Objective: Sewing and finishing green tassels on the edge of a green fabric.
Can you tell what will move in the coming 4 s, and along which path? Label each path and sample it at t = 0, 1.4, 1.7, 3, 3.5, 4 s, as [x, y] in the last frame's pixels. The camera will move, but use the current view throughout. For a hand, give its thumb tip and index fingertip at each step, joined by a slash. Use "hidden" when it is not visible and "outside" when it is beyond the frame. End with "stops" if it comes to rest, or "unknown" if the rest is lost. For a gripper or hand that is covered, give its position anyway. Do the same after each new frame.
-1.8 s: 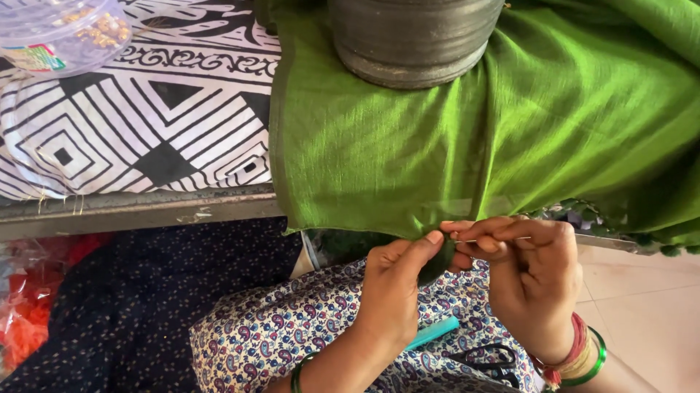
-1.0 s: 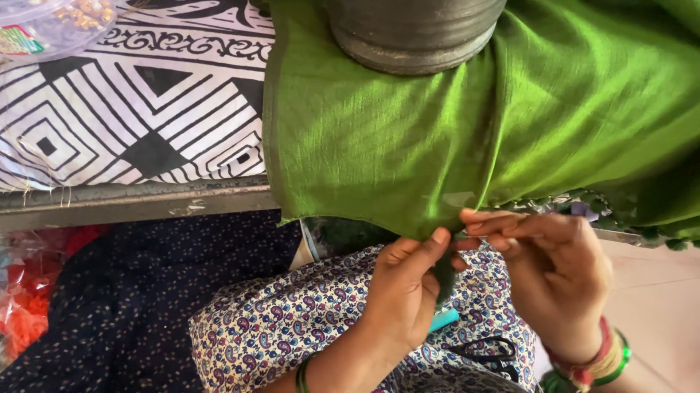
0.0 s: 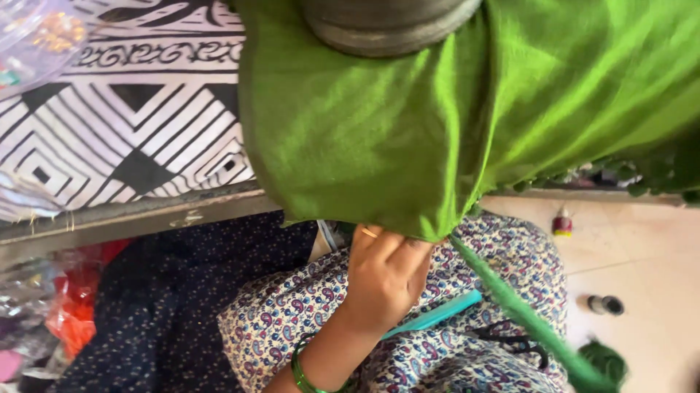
green fabric with tassels: [454, 126] [427, 120] [424, 120] [440, 118] [422, 115] [416, 116]
dark green thread bundle: [520, 309] [420, 250] [426, 294] [525, 251] [624, 270] hidden
left hand: [436, 244]/[445, 224] [416, 241]/[425, 232] [412, 240]/[423, 231] [385, 210]/[402, 215] [403, 227]/[409, 225] [403, 238]/[400, 230]

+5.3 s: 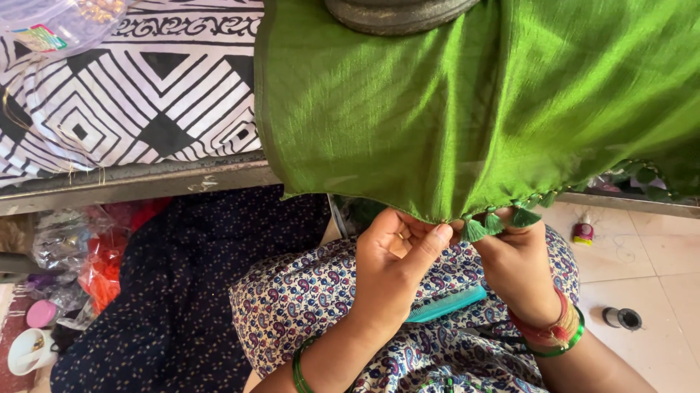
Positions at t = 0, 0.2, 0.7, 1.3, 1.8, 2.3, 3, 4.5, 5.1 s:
green fabric with tassels: [465, 115] [465, 114] [467, 114] [465, 114] [469, 111] [479, 107] [484, 96] [490, 114] [470, 109]
dark green thread bundle: hidden hidden hidden hidden hidden hidden [444, 243] [558, 286] [450, 226]
left hand: [442, 231]/[440, 225] [443, 231]/[440, 224] [443, 231]/[439, 225] [444, 232]/[439, 228] [426, 219]/[441, 221] [449, 225]/[455, 224] [448, 215]/[469, 220] [453, 225]/[462, 208] [448, 222]/[461, 217]
right hand: [466, 230]/[461, 220] [465, 228]/[461, 218] [464, 225]/[460, 213] [464, 226]/[460, 218] [452, 226]/[450, 217] [530, 260]/[552, 253] [510, 213]/[522, 203] unknown

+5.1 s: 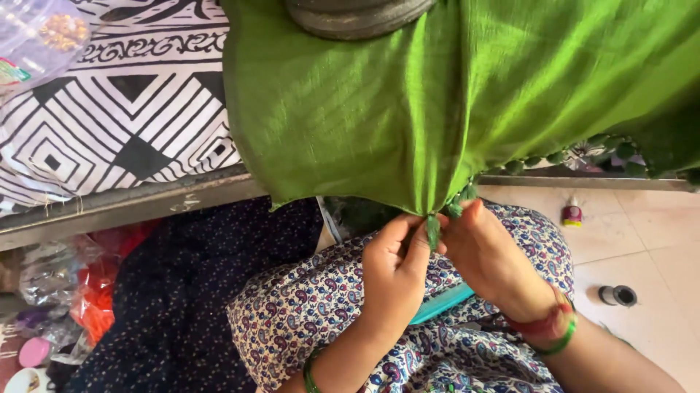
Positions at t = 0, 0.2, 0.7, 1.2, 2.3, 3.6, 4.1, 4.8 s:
green fabric with tassels: [440, 115] [442, 109] [439, 110] [449, 107] [463, 97] [468, 111] [478, 125] [458, 129]
dark green thread bundle: [432, 231] [414, 231] [454, 222] [415, 249] [424, 256] [442, 248] [446, 251] [441, 259]
teal plastic comb: [437, 305] [437, 305] [437, 305] [419, 329] [544, 222] [616, 266] [597, 249] [596, 250]
left hand: [429, 228]/[442, 221] [420, 227]/[421, 216] [438, 213]/[444, 212] [439, 209]/[450, 218] [437, 206]/[437, 219] [445, 220]/[444, 222] [451, 223]/[462, 208] [442, 225]/[451, 214]
right hand: [476, 209]/[441, 205] [438, 204]/[422, 201] [459, 243]/[465, 237] [451, 323]/[438, 314] [536, 244]/[498, 236] [581, 239]/[577, 243] [536, 229]/[561, 226] [558, 252]/[570, 240]

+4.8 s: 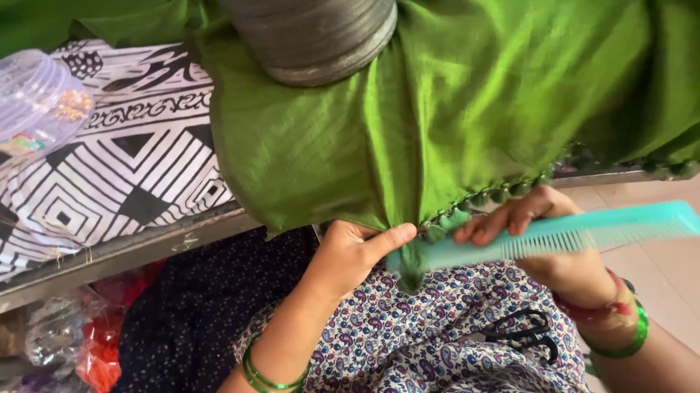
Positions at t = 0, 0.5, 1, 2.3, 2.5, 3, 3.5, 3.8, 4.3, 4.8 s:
green fabric with tassels: [410, 142] [406, 130] [405, 125] [395, 128] [397, 131] [403, 121] [400, 116] [416, 122] [387, 159] [375, 98]
dark green thread bundle: [411, 263] [396, 266] [391, 249] [384, 263] [386, 268] [394, 240] [412, 243] [422, 263] hidden hidden
teal plastic comb: [547, 237] [504, 212] [488, 235] [488, 268] [454, 321] [415, 328] stops
left hand: [408, 231]/[416, 220] [402, 218]/[407, 231] [397, 223]/[401, 234] [390, 228]/[395, 240] [395, 236]/[407, 248] [395, 248]/[397, 242] [401, 230]/[412, 226] [428, 217]/[433, 216] [461, 218]/[467, 221] [475, 222]/[478, 215]
right hand: [508, 241]/[518, 229] [468, 242]/[428, 222] [456, 251]/[420, 252] [466, 292]/[423, 280] [450, 347]/[417, 320] [399, 213]/[387, 218] [426, 240]/[413, 241] [476, 202]/[470, 188] [138, 209]/[106, 207] [107, 276]/[71, 295]

